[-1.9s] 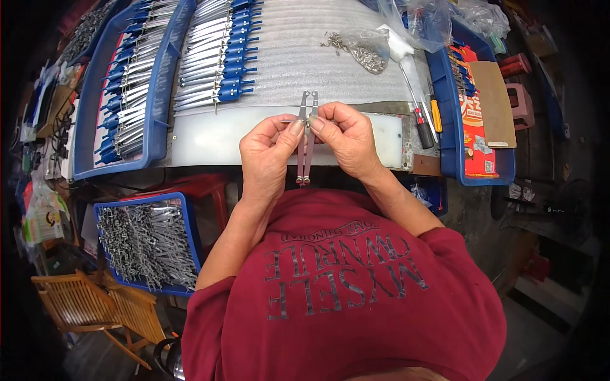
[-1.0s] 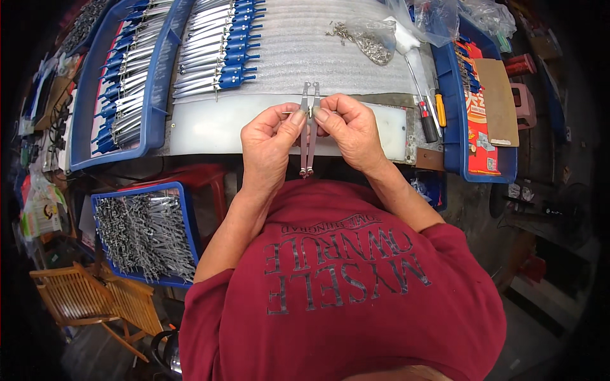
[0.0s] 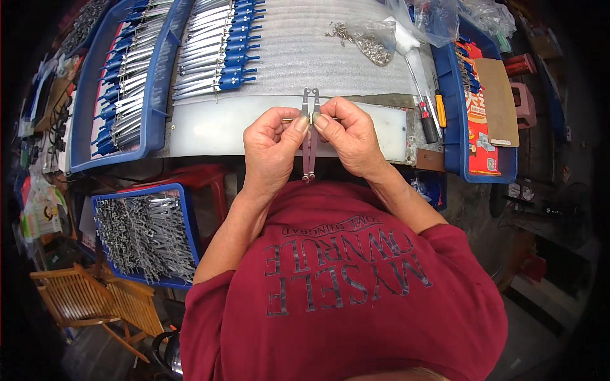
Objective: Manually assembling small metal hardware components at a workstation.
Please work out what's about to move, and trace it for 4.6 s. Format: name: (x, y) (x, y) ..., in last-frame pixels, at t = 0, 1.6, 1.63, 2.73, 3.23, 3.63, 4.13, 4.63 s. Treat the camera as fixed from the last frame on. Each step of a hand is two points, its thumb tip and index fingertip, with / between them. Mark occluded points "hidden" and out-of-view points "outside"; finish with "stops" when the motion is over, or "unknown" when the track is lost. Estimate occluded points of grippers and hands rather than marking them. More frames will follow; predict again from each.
silver compass legs with threaded cross rod: (310, 133) (319, 139) (319, 138) (319, 134) (319, 131) (323, 130) (315, 116) (317, 121)
left hand: (304, 121)/(306, 117) (315, 130)/(318, 124) (315, 129)/(318, 124) (324, 139)/(324, 143) (324, 138)/(322, 142) (324, 132)/(332, 135) (312, 125)/(314, 120) (315, 135)/(313, 112)
right hand: (316, 120)/(319, 124) (330, 104)/(328, 105) (330, 103)/(328, 105) (335, 92)/(331, 93) (335, 91)/(331, 92) (339, 90)/(336, 94) (347, 92)/(336, 92) (346, 106)/(341, 114)

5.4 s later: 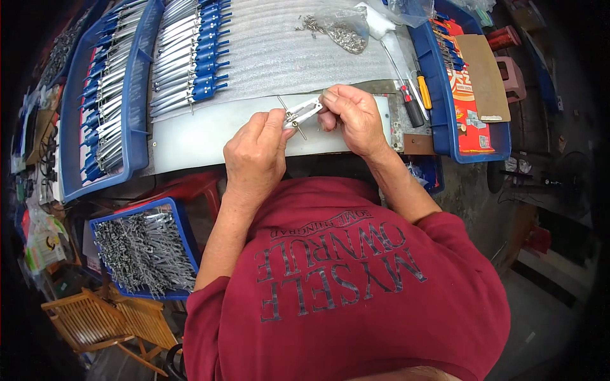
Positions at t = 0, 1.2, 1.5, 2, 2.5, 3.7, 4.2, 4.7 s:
silver compass legs with threaded cross rod: (291, 119) (290, 107) (290, 107) (290, 106) (287, 103) (293, 123) (298, 128) (297, 136)
blue plastic compass head: hidden hidden hidden (382, 3) (370, 19) (337, 104) (324, 115) (323, 125)
left hand: (289, 131)/(283, 113) (279, 119)/(280, 102) (280, 120)/(282, 101) (284, 118)/(282, 101) (286, 115)/(281, 99) (292, 133)/(286, 117) (298, 139)/(292, 122) (294, 146)/(291, 129)
right hand: (326, 96)/(320, 109) outside outside outside/(384, 5) (385, 10)/(381, 6) (355, 106)/(347, 87) (340, 115)/(334, 96) (330, 137)/(323, 110)

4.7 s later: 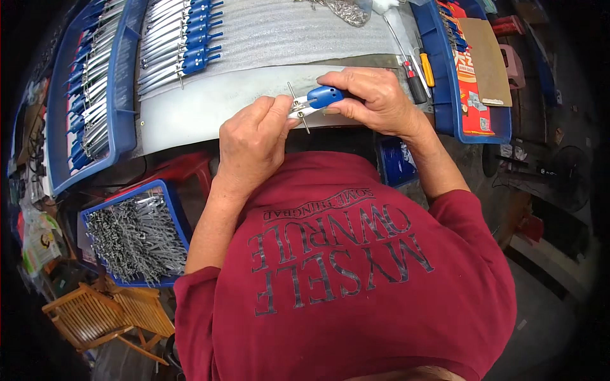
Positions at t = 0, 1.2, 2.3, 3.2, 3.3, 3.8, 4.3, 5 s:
blue plastic compass head: (324, 97) (326, 103) (327, 105) (327, 103) (326, 103) (330, 110) stops
left hand: (292, 119)/(289, 101) (293, 120)/(291, 100) (298, 123)/(297, 104) stops
right hand: (331, 110)/(324, 81) (334, 119)/(326, 90) (333, 119)/(326, 93) (333, 125)/(325, 93) (333, 124)/(325, 93) (332, 124)/(327, 99) stops

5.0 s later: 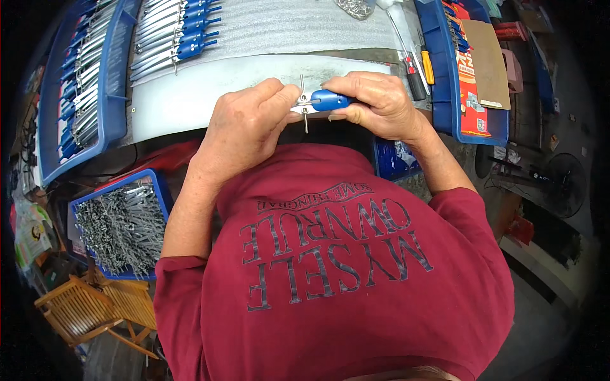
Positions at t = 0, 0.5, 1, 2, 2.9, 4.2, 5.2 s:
silver compass legs with threaded cross rod: (301, 104) (299, 103) (301, 100) (302, 97) (294, 85) stops
blue plastic compass head: (329, 100) (323, 100) (327, 96) (327, 91) (319, 79) stops
left hand: (292, 114)/(294, 96) (292, 115)/(293, 95) (293, 114)/(295, 93) (294, 110)/(294, 90) (291, 98)/(287, 81) stops
right hand: (334, 116)/(327, 89) (328, 116)/(323, 89) (334, 108)/(329, 81) (332, 106)/(327, 77) (335, 97)/(328, 53) (329, 92)/(325, 67) (330, 94)/(324, 68)

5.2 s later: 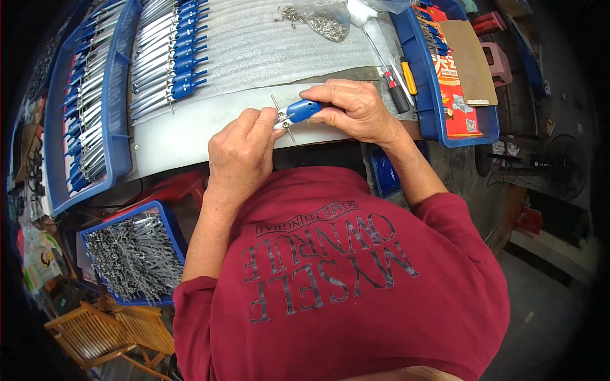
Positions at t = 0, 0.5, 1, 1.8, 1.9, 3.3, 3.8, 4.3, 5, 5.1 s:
silver compass legs with threaded cross rod: (280, 119) (281, 119) (280, 120) (270, 111) (269, 111) (273, 109) stops
blue plastic compass head: (302, 110) (303, 111) (302, 112) (291, 102) stops
tiny silver screw: hidden hidden hidden hidden hidden (301, 24) (300, 87) (298, 94) stops
left hand: (278, 131)/(274, 114) (279, 131)/(275, 114) (278, 132)/(274, 115) (269, 123)/(265, 108) (268, 122)/(264, 108) (269, 121)/(266, 109) stops
right hand: (314, 120)/(305, 96) (313, 118)/(305, 96) (312, 120)/(304, 96) (338, 75)/(336, 63) (339, 72)/(337, 60) (305, 28)/(307, 27) (307, 87)/(311, 86) (307, 91)/(309, 94) (304, 92)/(306, 92) (304, 90)/(306, 89)

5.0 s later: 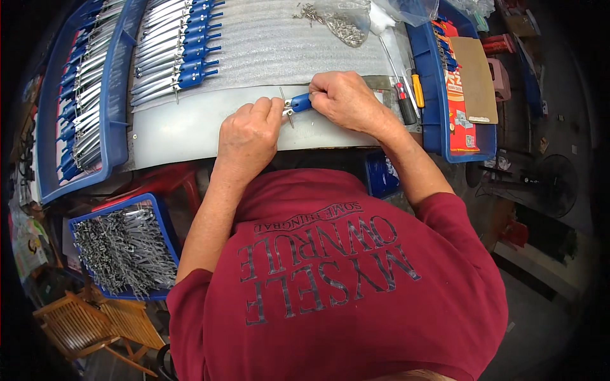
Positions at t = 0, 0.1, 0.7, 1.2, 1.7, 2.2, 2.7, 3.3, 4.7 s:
tiny silver screw: hidden hidden hidden hidden (315, 19) (318, 41) (323, 47) (314, 99) hidden
right hand: (317, 95)/(318, 94) (317, 92)/(318, 91) (320, 87)/(325, 83) (314, 25)/(320, 25) (321, 23)/(325, 26) (321, 43)/(321, 40) (325, 48)/(327, 45) (319, 101)/(321, 96) (315, 92)/(318, 81)

